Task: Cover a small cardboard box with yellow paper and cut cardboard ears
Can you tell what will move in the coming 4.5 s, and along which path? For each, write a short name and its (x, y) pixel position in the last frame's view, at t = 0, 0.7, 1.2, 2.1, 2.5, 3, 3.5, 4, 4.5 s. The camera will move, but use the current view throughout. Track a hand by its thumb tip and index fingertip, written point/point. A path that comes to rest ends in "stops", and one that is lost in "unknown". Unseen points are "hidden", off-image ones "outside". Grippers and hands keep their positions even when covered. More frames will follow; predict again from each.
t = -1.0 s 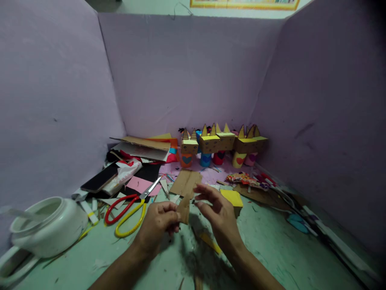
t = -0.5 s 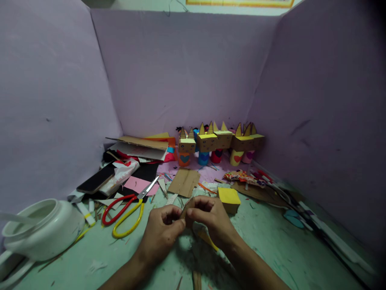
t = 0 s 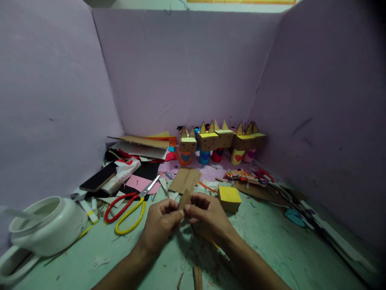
triangular cardboard ear: (182, 205) (181, 199) (197, 181) (225, 184) (225, 184) (190, 194) (183, 203) (184, 204) hidden
triangular cardboard ear: (187, 199) (214, 183) (246, 178) (238, 185) (237, 185) (205, 233) (193, 217) (197, 218) (199, 207)
left hand: (185, 212)/(181, 216) (181, 201)/(177, 203) (200, 189)/(195, 189) (223, 189)/(225, 190) (223, 189)/(224, 190) (191, 197)/(185, 198) (182, 206)/(179, 206) (182, 207)/(179, 207) (174, 204)/(175, 200)
right hand: (185, 208)/(184, 204) (216, 184)/(216, 181) (247, 181)/(245, 177) (240, 189)/(241, 188) (240, 189)/(241, 188) (208, 234)/(212, 233) (197, 217)/(194, 213) (196, 215)/(201, 214) (197, 213)/(201, 214)

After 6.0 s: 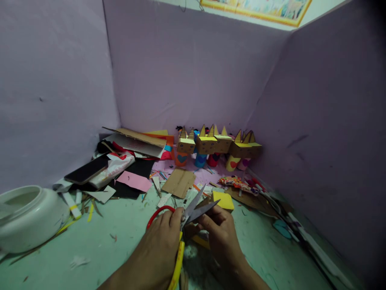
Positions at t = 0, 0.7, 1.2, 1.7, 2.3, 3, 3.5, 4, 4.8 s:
scissors with red and yellow handles: (181, 225) (182, 227) (181, 230) (171, 219) (157, 205) (167, 208) (164, 205) (145, 194) (168, 211)
triangular cardboard ear: (203, 208) (204, 208) (203, 209) (197, 217) (190, 217) (183, 222) (187, 226) (187, 224) (185, 227)
left hand: (170, 243)/(182, 212) (165, 238)/(182, 219) (161, 243)/(181, 227) unknown
right hand: (197, 213)/(194, 215) (198, 216)/(196, 221) (198, 216)/(199, 224) (198, 215)/(199, 222) (190, 224)/(187, 215) (184, 228)/(185, 219) (188, 232)/(185, 221) (193, 227)/(192, 218) (188, 224)/(187, 219)

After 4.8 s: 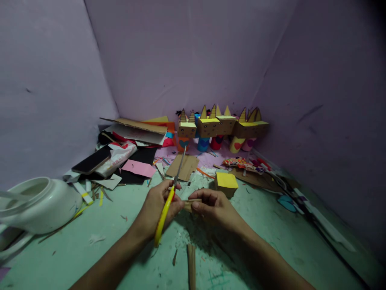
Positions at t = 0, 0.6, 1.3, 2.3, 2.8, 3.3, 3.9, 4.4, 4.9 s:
scissors with red and yellow handles: (172, 193) (171, 190) (184, 205) (184, 209) (184, 211) (184, 215) (133, 185) (133, 183) (149, 186)
triangular cardboard ear: (189, 206) (199, 193) (215, 182) (216, 185) (217, 185) (219, 185) (199, 192) (196, 189) (198, 186)
left hand: (186, 202)/(181, 191) (187, 192)/(182, 186) (178, 217)/(189, 191) (171, 214)/(188, 200) (170, 218)/(186, 208) (177, 220)/(186, 219) (131, 191)/(133, 184) (133, 188)/(132, 185) unknown
right hand: (191, 203)/(190, 199) (197, 195)/(198, 195) (214, 184)/(212, 181) (211, 189)/(213, 191) (212, 191)/(216, 194) (212, 190)/(215, 193) (205, 188)/(203, 188) (200, 193)/(203, 190) (202, 192)/(205, 191)

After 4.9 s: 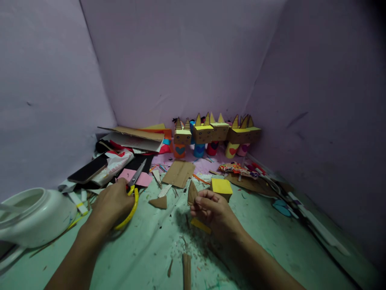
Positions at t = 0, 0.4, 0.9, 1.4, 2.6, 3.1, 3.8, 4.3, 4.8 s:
scissors with red and yellow handles: (144, 194) (163, 197) (166, 204) (164, 202) (177, 208) (180, 212) (179, 215) (180, 217) (156, 208)
triangular cardboard ear: (192, 193) (189, 205) (195, 200) (194, 198) (208, 188) (205, 191) (203, 192) (203, 191) (199, 194)
right hand: (195, 199)/(199, 197) (193, 204)/(191, 200) (195, 202)/(199, 199) (194, 200)/(198, 198) (205, 192)/(206, 195) (198, 197)/(199, 202) stops

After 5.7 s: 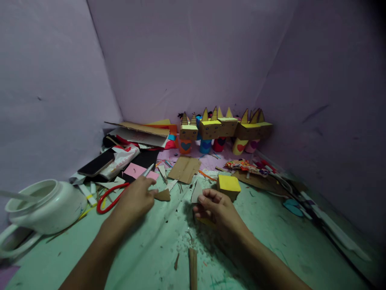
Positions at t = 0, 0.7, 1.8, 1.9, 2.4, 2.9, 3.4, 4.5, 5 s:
triangular cardboard ear: (163, 196) (170, 203) (197, 190) (196, 190) (190, 192) (193, 194) (189, 192) (196, 198) (195, 198)
left hand: (152, 188)/(153, 185) (167, 204)/(169, 197) (186, 204)/(195, 203) (185, 195)/(188, 191) (193, 199)/(190, 203) (198, 203)/(197, 199) (189, 196)/(184, 196) (194, 202)/(188, 200) (194, 203)/(187, 200)
right hand: (197, 196)/(200, 198) (196, 198)/(199, 197) (196, 198)/(193, 196) (197, 197)/(193, 195) (196, 196)/(193, 200) (195, 200)/(198, 197) (198, 193)/(198, 195) (197, 204)/(198, 203) (196, 203)/(198, 200)

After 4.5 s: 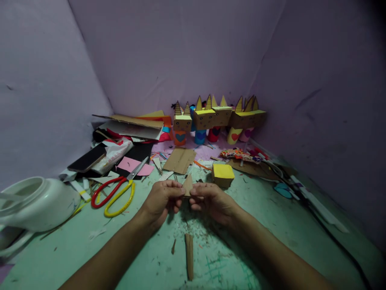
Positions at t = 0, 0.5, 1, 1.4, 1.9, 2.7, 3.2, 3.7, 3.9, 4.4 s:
right hand: (191, 193)/(192, 191) (190, 191)/(193, 188) (190, 193)/(192, 188) (190, 196)/(190, 189) (189, 192)/(191, 190) (190, 190)/(189, 191) (193, 189)/(184, 183) (191, 188)/(187, 186) (192, 187)/(195, 186) (189, 187)/(196, 190)

